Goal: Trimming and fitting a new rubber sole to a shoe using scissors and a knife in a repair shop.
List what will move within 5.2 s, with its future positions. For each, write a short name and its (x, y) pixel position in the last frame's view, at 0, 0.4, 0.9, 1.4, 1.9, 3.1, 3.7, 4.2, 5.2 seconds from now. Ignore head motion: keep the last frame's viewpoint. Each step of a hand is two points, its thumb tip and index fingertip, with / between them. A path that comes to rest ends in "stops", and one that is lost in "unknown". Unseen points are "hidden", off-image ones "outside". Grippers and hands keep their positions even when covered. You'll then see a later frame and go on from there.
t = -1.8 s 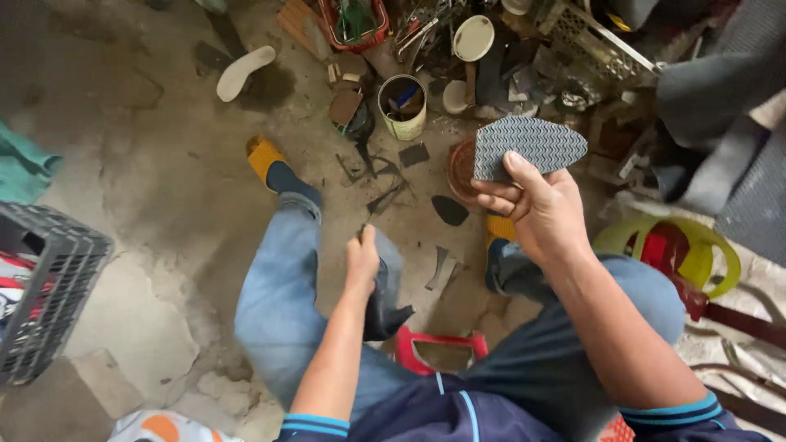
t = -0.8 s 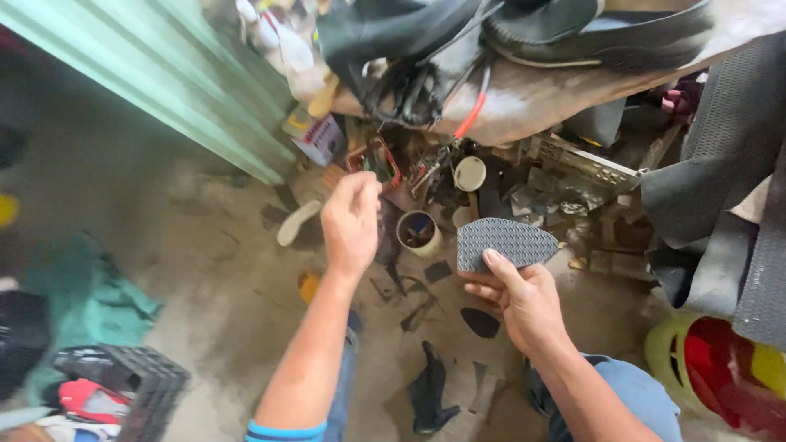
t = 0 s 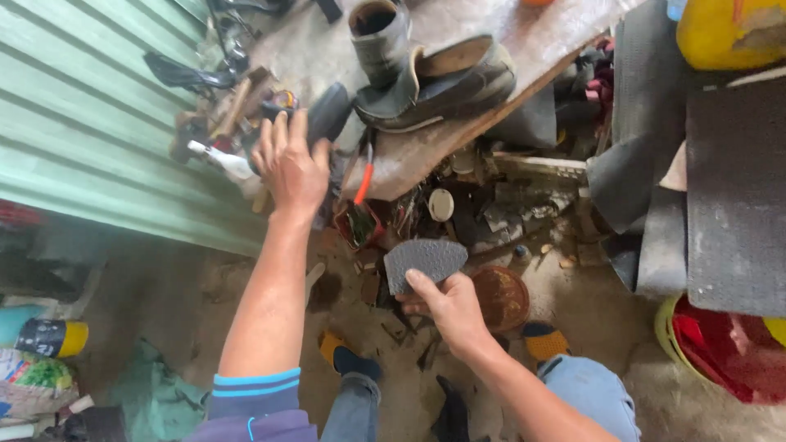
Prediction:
grey patterned rubber half sole: (424, 262) (457, 246) (453, 274) (450, 280) (445, 276) (448, 253) (435, 256) stops
black high-heeled ankle boot: (313, 126) (193, 205) (386, 354) (398, 369) stops
large scissors with cloth-wrapped handles: (335, 184) (335, 184) hidden hidden hidden (272, 278) (409, 350) (418, 339) (425, 339)
left hand: (327, 145)/(299, 111) (208, 183)/(182, 183) (393, 347)/(387, 353) (422, 360)/(400, 347) (383, 322)/(386, 318) (320, 292)/(321, 297) (413, 388)/(405, 345) (414, 361)/(409, 334) (425, 368)/(408, 330)
right hand: (406, 268)/(403, 287) (438, 258)/(435, 259) (451, 287)/(460, 310) (452, 296)/(451, 311) (439, 291)/(452, 324) (435, 267)/(435, 278) (419, 277)/(420, 285) (414, 282)/(422, 301) (415, 286)/(421, 301)

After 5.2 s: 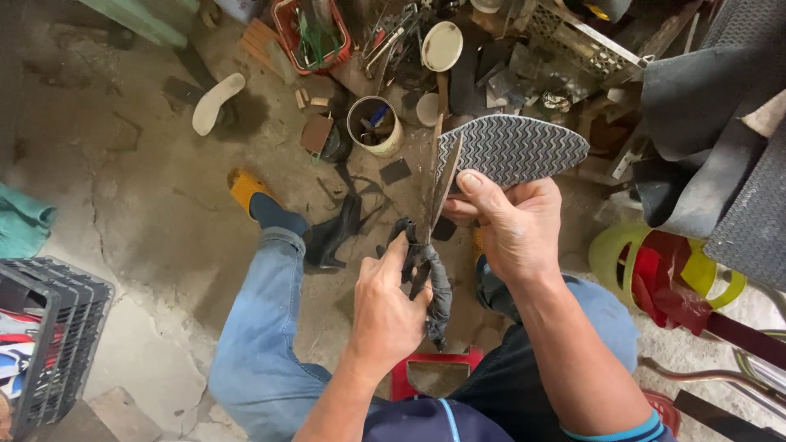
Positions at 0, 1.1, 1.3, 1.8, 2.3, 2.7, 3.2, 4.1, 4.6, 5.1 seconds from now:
grey patterned rubber half sole: (511, 151) (506, 159) (504, 158) (499, 166) (466, 190) (491, 178) (511, 165) (503, 171) (506, 182) (448, 201)
large scissors with cloth-wrapped handles: (425, 239) (425, 242) (423, 242) (423, 244) (416, 256) (418, 257) (428, 245) (376, 203) (427, 195) (459, 191)
left hand: (427, 279)/(412, 227) (429, 274)/(413, 229) (422, 280)/(415, 245) (429, 282)/(423, 247) (433, 280)/(429, 292) (448, 280)/(444, 272) (428, 263)/(423, 271) (423, 225)/(409, 219) (452, 221)/(445, 207) (405, 275)/(376, 266)
right hand: (463, 178)/(461, 201) (457, 187)/(454, 191) (443, 174)/(455, 205) (443, 193)/(451, 207) (420, 214)/(427, 223) (448, 206)/(450, 196) (498, 180)/(502, 174) (513, 176)/(508, 177) (520, 189)/(512, 184) (455, 203)/(456, 188)

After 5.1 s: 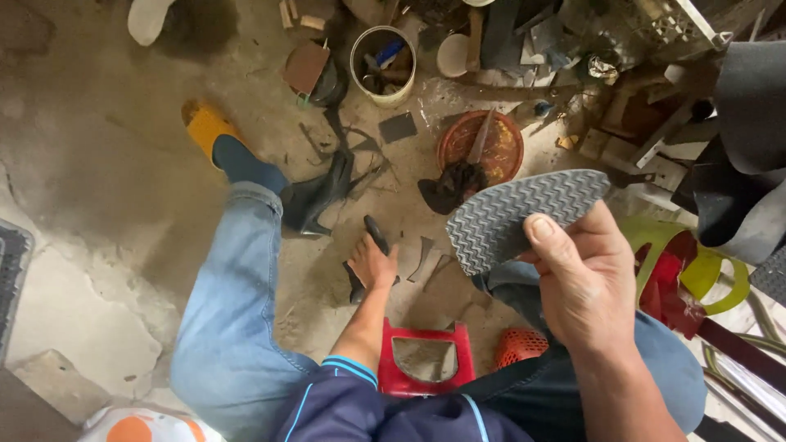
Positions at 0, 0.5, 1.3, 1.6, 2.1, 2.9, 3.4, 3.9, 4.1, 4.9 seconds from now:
grey patterned rubber half sole: (522, 216) (403, 319) outside outside outside outside outside outside outside outside
black high-heeled ankle boot: (367, 259) outside hidden hidden outside hidden outside outside outside hidden
left hand: (396, 246)/(365, 234) (349, 329)/(364, 306) outside outside outside outside outside outside outside outside
right hand: (537, 223)/(533, 198) (428, 329)/(417, 268) outside outside outside outside outside outside outside outside

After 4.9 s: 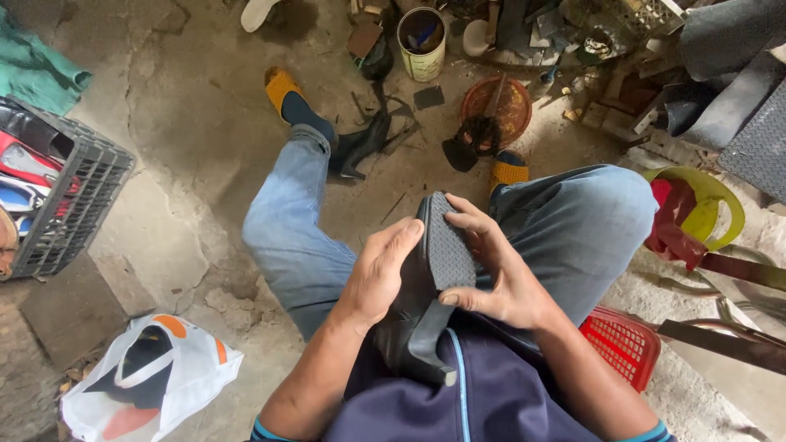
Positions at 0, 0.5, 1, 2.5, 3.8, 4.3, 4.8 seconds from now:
grey patterned rubber half sole: (448, 246) (449, 239) (452, 298) (388, 265) (398, 264) (405, 264) (406, 258)
black high-heeled ankle boot: (415, 301) (418, 272) (479, 313) (470, 252) (487, 235) (498, 233) (487, 227)
left hand: (419, 214)/(449, 230) (413, 211)/(442, 227) (430, 293)/(455, 251) (352, 252)/(369, 221) (375, 262)/(383, 223) (386, 263)/(394, 226) (393, 254)/(394, 222)
right hand: (442, 305)/(452, 216) (440, 295)/(444, 211) (442, 344)/(464, 295) (429, 338)/(466, 250) (447, 299)/(456, 250) (448, 295)/(457, 246) (443, 287)/(450, 253)

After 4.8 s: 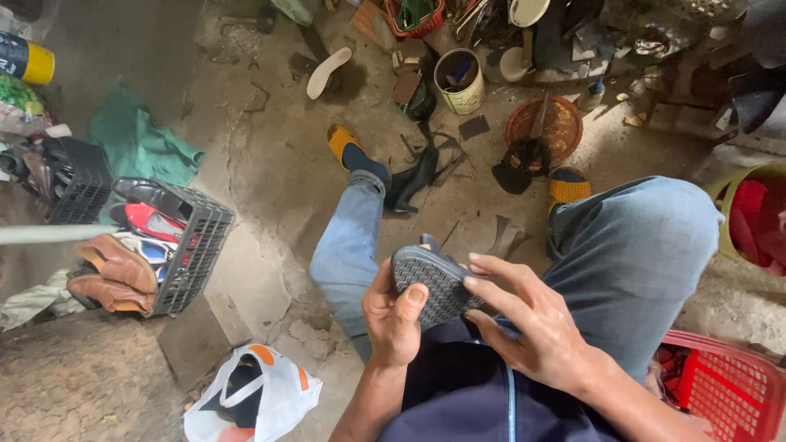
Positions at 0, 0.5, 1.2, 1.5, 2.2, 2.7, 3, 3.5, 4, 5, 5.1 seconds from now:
grey patterned rubber half sole: (432, 289) (440, 264) (522, 203) (517, 165) (523, 60) (527, 63) (524, 70) (519, 66) (524, 70) (504, 94) (504, 95)
black high-heeled ankle boot: (441, 265) (432, 268) (408, 231) (428, 214) (440, 241) (437, 219) stops
large scissors with cloth-wrapped handles: (533, 144) (533, 144) (533, 144) (533, 144) (533, 144) (533, 144) (533, 144) (525, 135) (454, 122) (468, 116) (468, 115)
left hand: (419, 286)/(422, 256) (445, 281)/(435, 235) (392, 235)/(388, 214) (442, 209)/(426, 197) (464, 230)/(444, 221) (508, 183)/(500, 169) (522, 174)/(513, 167) (531, 163)/(521, 167) (476, 164)/(465, 160) (471, 183)/(456, 140) (471, 182)/(456, 140)
right hand: (472, 314)/(470, 282) (454, 308)/(462, 259) (558, 221)/(522, 167) (540, 179)/(513, 138) (529, 54)/(548, 47) (540, 55)/(550, 46) (536, 58)/(539, 50) (539, 48)/(535, 51) (532, 50)/(535, 54) (509, 70)/(506, 73) (509, 70)/(506, 74)

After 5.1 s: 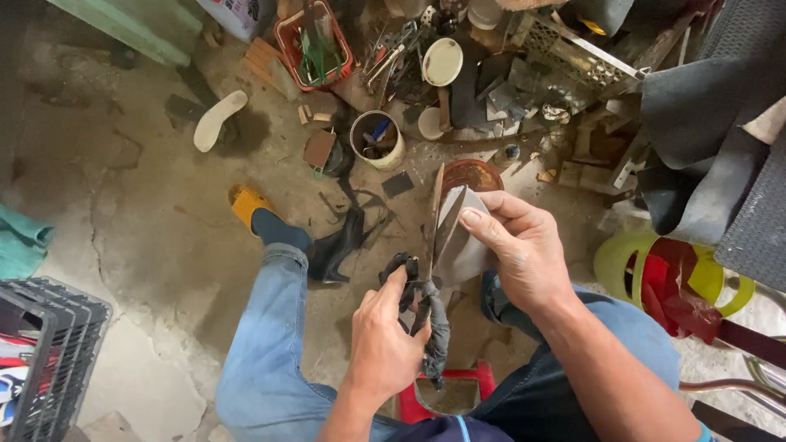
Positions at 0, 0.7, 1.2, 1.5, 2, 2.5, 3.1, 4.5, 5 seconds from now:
grey patterned rubber half sole: (462, 239) (464, 240) (464, 241) (464, 241) (455, 247) (444, 251) (441, 257) (406, 247) (458, 240)
large scissors with cloth-wrapped handles: (426, 276) (431, 271) (431, 271) (430, 273) (422, 273) (417, 275) (412, 284) (256, 286) (314, 265)
left hand: (428, 317)/(403, 264) (428, 311)/(411, 262) (429, 306)/(414, 266) (424, 310)/(414, 274) (423, 312)/(406, 269) (421, 310)/(403, 269) (412, 322)/(403, 283) (341, 269)/(327, 253) (392, 270)/(383, 254)
right hand: (466, 214)/(459, 211) (466, 218)/(460, 209) (464, 218)/(458, 209) (464, 218)/(458, 211) (450, 228)/(442, 219) (442, 238)/(433, 228) (440, 246)/(432, 243) (453, 264)/(408, 221) (421, 251)/(409, 245)

